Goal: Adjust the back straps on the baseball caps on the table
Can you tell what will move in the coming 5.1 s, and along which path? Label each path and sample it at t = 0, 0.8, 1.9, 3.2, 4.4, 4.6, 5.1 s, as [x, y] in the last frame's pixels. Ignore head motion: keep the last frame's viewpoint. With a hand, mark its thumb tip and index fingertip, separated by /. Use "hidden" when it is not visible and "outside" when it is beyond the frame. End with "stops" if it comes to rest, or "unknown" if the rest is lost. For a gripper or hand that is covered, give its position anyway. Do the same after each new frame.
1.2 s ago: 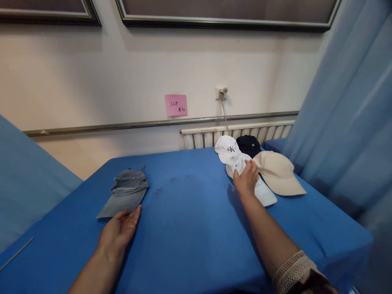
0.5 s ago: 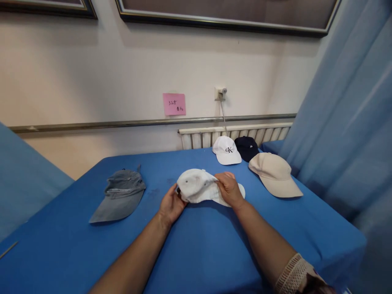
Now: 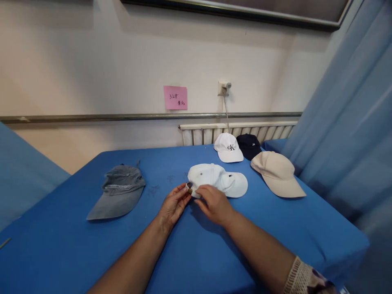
light blue baseball cap: [216, 180] [217, 184] [219, 183] [217, 183] [216, 182] [215, 182] [185, 190]
left hand: [187, 189]/[186, 185] [196, 196]/[192, 187] [204, 206]/[206, 200] [192, 199]/[197, 193] unknown
right hand: [202, 198]/[197, 190] [199, 202]/[202, 201] [204, 196]/[203, 195] [201, 202]/[197, 199] [204, 191]/[208, 187] [204, 195]/[206, 190] [211, 184]/[211, 178]

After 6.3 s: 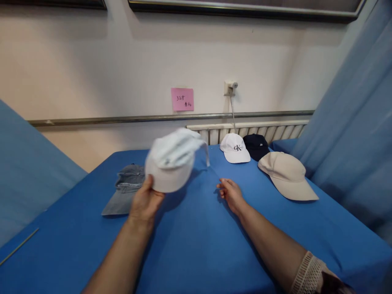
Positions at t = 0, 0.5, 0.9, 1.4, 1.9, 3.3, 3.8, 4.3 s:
light blue baseball cap: [173, 158] [128, 184] [129, 187] stops
white CK baseball cap: [235, 148] [235, 148] [235, 148] [235, 148] [228, 147] [214, 178] stops
left hand: [153, 174]/[154, 166] [104, 201]/[108, 195] unknown
right hand: [220, 178]/[220, 182] [211, 190]/[212, 189] [213, 187]/[214, 185] [234, 164]/[238, 161] [235, 161]/[238, 159] [208, 199]/[204, 188] [208, 193]/[205, 193] [204, 197]/[201, 195]

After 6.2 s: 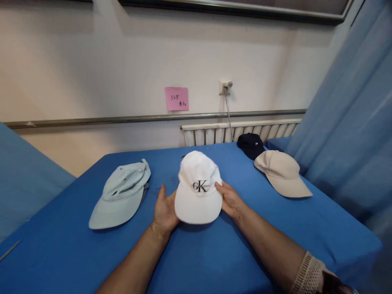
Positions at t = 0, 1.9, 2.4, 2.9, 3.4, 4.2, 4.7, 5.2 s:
white CK baseball cap: [198, 187] [117, 190] stops
beige baseball cap: [282, 173] [280, 168] [210, 175] [203, 181] [209, 182] stops
left hand: [170, 182]/[192, 184] [209, 208]/[212, 207] [182, 184]/[194, 185] [178, 190]/[183, 183] [194, 199]/[193, 193] [198, 200]/[191, 201] [204, 208]/[203, 201] [198, 200]/[194, 201]
right hand: [214, 184]/[210, 180] [291, 183]/[298, 182] [240, 179]/[240, 175] [204, 200]/[200, 191] [206, 202]/[198, 196] [206, 201]/[198, 196] [208, 204]/[198, 196] [207, 197]/[199, 195]

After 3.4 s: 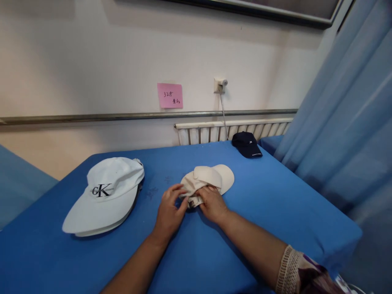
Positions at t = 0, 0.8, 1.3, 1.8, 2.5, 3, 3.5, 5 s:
left hand: [191, 199]/[189, 193] [194, 201]/[188, 202] [201, 208]/[200, 201] [195, 200]/[190, 202] [196, 202]/[196, 201] [193, 200]/[194, 204] [192, 203]/[192, 210] [199, 210]/[202, 204]
right hand: [202, 202]/[194, 197] [202, 201]/[194, 196] [204, 204]/[194, 197] [203, 197]/[195, 196] [201, 198]/[194, 190] [199, 204]/[193, 190] [195, 208]/[193, 203] [186, 221]/[184, 207]

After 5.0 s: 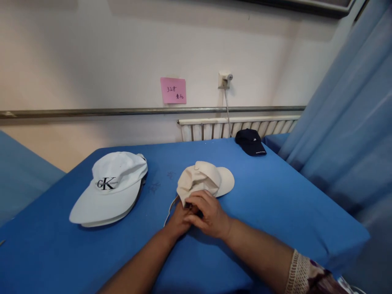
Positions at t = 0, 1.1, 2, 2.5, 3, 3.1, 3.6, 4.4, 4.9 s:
beige baseball cap: [204, 180] [181, 194] [186, 159] [110, 176] [109, 179] stops
dark navy baseball cap: [250, 142] [250, 142] [250, 142] [250, 142] [250, 142] [250, 142] [250, 140] [199, 172] [205, 175]
right hand: [188, 216]/[185, 202] [204, 187]/[201, 187] [209, 182]/[208, 183] [203, 190]/[203, 190] [203, 186]/[205, 184] [210, 179]/[212, 176] [254, 150]/[256, 148] [228, 173]/[229, 170] [205, 191]/[199, 186]

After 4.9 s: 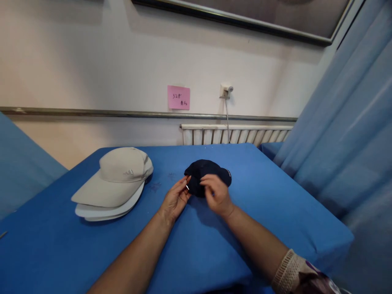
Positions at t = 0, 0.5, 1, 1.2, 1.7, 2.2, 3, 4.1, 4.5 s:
dark navy baseball cap: [206, 176] [210, 176] [211, 176] [210, 176] [212, 176] [211, 178] [211, 176] [186, 180] [176, 187]
left hand: [187, 184]/[188, 177] [188, 188]/[188, 183] [201, 198]/[204, 190] [199, 195]/[201, 191] [199, 194]/[199, 189] [193, 185]/[192, 189] [195, 192]/[195, 191] [160, 177]/[166, 175] [156, 180]/[165, 173]
right hand: [206, 191]/[200, 185] [203, 191]/[199, 185] [202, 198]/[197, 182] [202, 197]/[197, 183] [202, 193]/[200, 190] [194, 200]/[195, 192] [200, 191]/[200, 188] [215, 178]/[212, 177] [199, 188]/[195, 185]

